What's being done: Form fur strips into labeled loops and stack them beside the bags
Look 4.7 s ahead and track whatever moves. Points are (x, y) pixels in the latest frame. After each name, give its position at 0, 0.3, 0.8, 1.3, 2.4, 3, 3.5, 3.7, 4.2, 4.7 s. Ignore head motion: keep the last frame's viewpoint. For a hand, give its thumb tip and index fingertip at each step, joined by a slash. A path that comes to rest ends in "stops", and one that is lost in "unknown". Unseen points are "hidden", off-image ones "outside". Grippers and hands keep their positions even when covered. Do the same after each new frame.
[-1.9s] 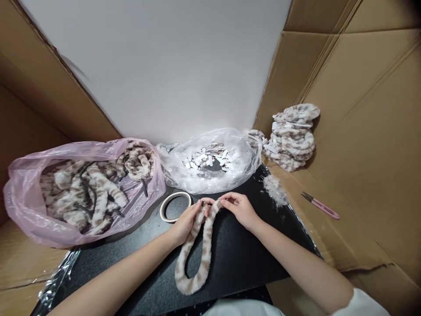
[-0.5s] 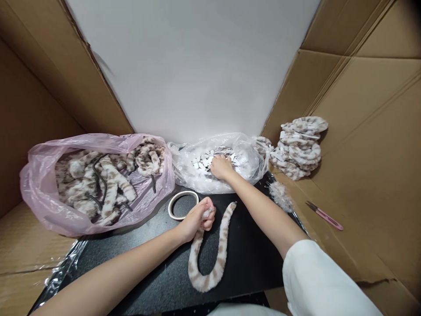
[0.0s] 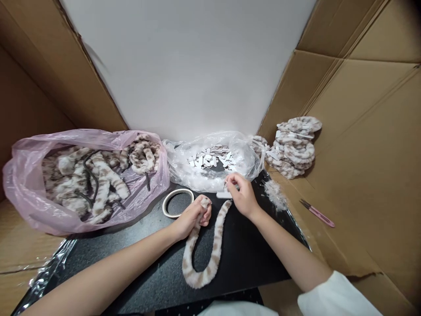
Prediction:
white and brown spotted fur strip: (197, 280) (198, 279) (198, 276) (197, 274) (202, 259) (200, 257) stops
small white label tag: (224, 193) (220, 200) (214, 211) hidden hidden hidden hidden hidden hidden hidden
left hand: (209, 211)/(210, 205) (216, 206)/(219, 207) (215, 205)/(208, 208) (215, 208)/(210, 200) (216, 205)/(215, 209) (217, 204)/(220, 210) (218, 202)/(214, 213) (217, 201)/(205, 213) (214, 202)/(213, 213) (214, 202)/(214, 213)
right hand: (228, 180)/(229, 187) (220, 198)/(221, 205) (216, 203)/(216, 209) (216, 205)/(216, 208) (226, 192)/(223, 192) (225, 192)/(224, 190) (217, 202)/(220, 193) (221, 195)/(223, 191) (241, 180)/(241, 181) (260, 172)/(258, 172)

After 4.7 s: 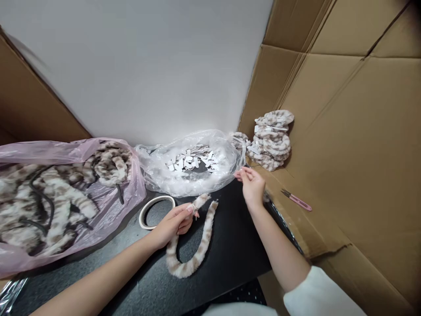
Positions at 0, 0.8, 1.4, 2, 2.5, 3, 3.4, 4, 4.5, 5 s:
white and brown spotted fur strip: (181, 269) (183, 270) (182, 275) (182, 276) (184, 272) (185, 279) (179, 308) (171, 264) (174, 267) (173, 269)
roll of white tape: (157, 212) (157, 212) (157, 212) (157, 212) (157, 212) (157, 212) (157, 212) (180, 208) (177, 211) (177, 212)
small white label tag: hidden hidden (194, 205) hidden hidden hidden (187, 252) hidden hidden hidden
left hand: (194, 207)/(197, 218) (194, 206)/(197, 217) (191, 202)/(195, 220) (197, 215)/(193, 225) (193, 206)/(198, 208) (194, 214)/(194, 204) (168, 266)/(176, 276) (173, 221)/(177, 226) (179, 226)/(183, 226) (180, 226)/(183, 227)
right hand: (241, 170)/(239, 169) (208, 204)/(208, 193) (198, 210)/(192, 214) (197, 214)/(190, 216) (198, 214)/(193, 212) (195, 217)/(188, 214) (188, 216)/(179, 215) (191, 209)/(191, 205) (188, 216)/(192, 212) (189, 214)/(196, 204)

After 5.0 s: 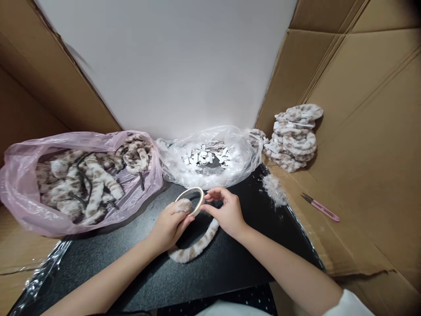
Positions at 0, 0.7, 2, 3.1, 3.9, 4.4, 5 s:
white and brown spotted fur strip: (183, 255) (183, 256) (179, 252) (175, 253) (173, 254) (172, 250) (183, 261)
roll of white tape: (189, 203) (190, 204) (184, 206) (182, 205) (181, 204) (174, 203) (172, 201)
strip of white tape: hidden hidden (200, 208) (189, 217) (204, 236) (215, 191) (218, 178)
left hand: (192, 216)/(194, 218) (192, 213)/(192, 219) (181, 213)/(184, 217) (184, 210)/(181, 218) (188, 208)/(187, 213) (184, 213)/(180, 214) (205, 210)/(189, 226)
right hand: (200, 206)/(207, 197) (203, 213)/(211, 201) (209, 203)/(212, 198) (202, 229)/(201, 230) (223, 242)/(228, 251) (217, 213)/(222, 209) (206, 212)/(219, 191)

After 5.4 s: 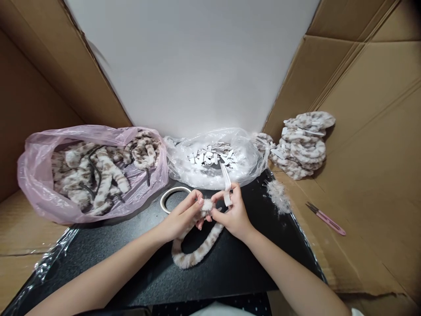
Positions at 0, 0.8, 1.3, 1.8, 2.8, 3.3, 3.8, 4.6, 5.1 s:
white and brown spotted fur strip: (184, 261) (187, 259) (189, 258) (193, 253) (212, 216) (218, 216) (203, 216) (198, 216) (194, 216)
strip of white tape: (226, 182) (204, 204) (202, 205) (204, 206) hidden hidden hidden hidden hidden
left hand: (206, 199)/(202, 206) (205, 202)/(197, 206) (208, 204)/(204, 204) (207, 204)/(200, 207) (212, 209)/(222, 211) (213, 215)/(219, 218) (208, 202)/(215, 203) (205, 192)/(214, 189) (205, 190)/(211, 190)
right hand: (211, 210)/(224, 195) (208, 209)/(218, 222) (206, 208)/(221, 221) (204, 213)/(214, 222) (211, 201)/(204, 192) (210, 204)/(205, 201) (207, 191)/(207, 176) (207, 183)/(214, 169) (210, 185)/(213, 171)

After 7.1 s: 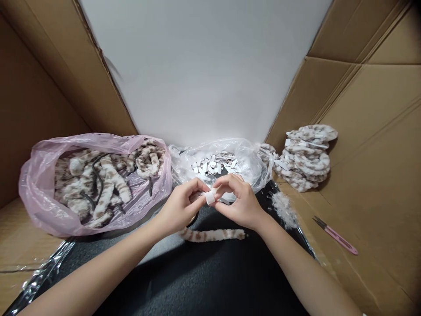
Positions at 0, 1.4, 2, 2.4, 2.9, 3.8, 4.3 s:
white and brown spotted fur strip: (189, 234) (209, 227) (224, 229) (220, 228) (215, 226) (204, 224) (198, 223)
small white label tag: hidden (228, 221) (228, 225) (228, 227) (228, 230) (221, 214) (221, 208)
left hand: (210, 195)/(210, 196) (215, 217)/(217, 219) (219, 226)/(226, 227) (215, 221)/(225, 224) (218, 215)/(223, 219) (216, 202)/(214, 205) (215, 194)/(215, 197)
right hand: (214, 200)/(213, 191) (213, 196)/(216, 209) (213, 213)/(210, 206) (216, 206)/(217, 191) (214, 202)/(220, 183) (218, 205)/(220, 197) (218, 199)/(217, 199)

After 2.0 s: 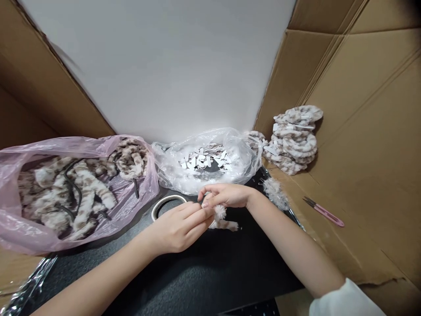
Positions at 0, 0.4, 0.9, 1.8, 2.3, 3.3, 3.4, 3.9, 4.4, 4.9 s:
white and brown spotted fur strip: (214, 223) (210, 222) (204, 221) (193, 221) (186, 220) (179, 223) (179, 223) (177, 225) (179, 227) (179, 228)
small white label tag: (218, 218) (218, 220) (218, 223) (209, 208) (209, 202) (214, 206) (214, 206) (215, 206) (219, 201) (221, 202)
left hand: (207, 221)/(216, 220) (204, 216)/(214, 217) (207, 210)/(212, 213) (203, 196)/(202, 200) (201, 189)/(202, 192) (198, 191)/(195, 186) (197, 190)/(194, 186) (201, 193)/(199, 187) (202, 201)/(203, 191) (201, 199)/(203, 195)
right hand: (202, 208)/(200, 202) (203, 201)/(204, 185) (200, 197)/(207, 177) (205, 200)/(206, 191) (206, 193)/(204, 194) (209, 193)/(204, 197) (208, 194)/(204, 196) (203, 195)/(206, 192) (203, 191)/(212, 188) (203, 194)/(214, 189)

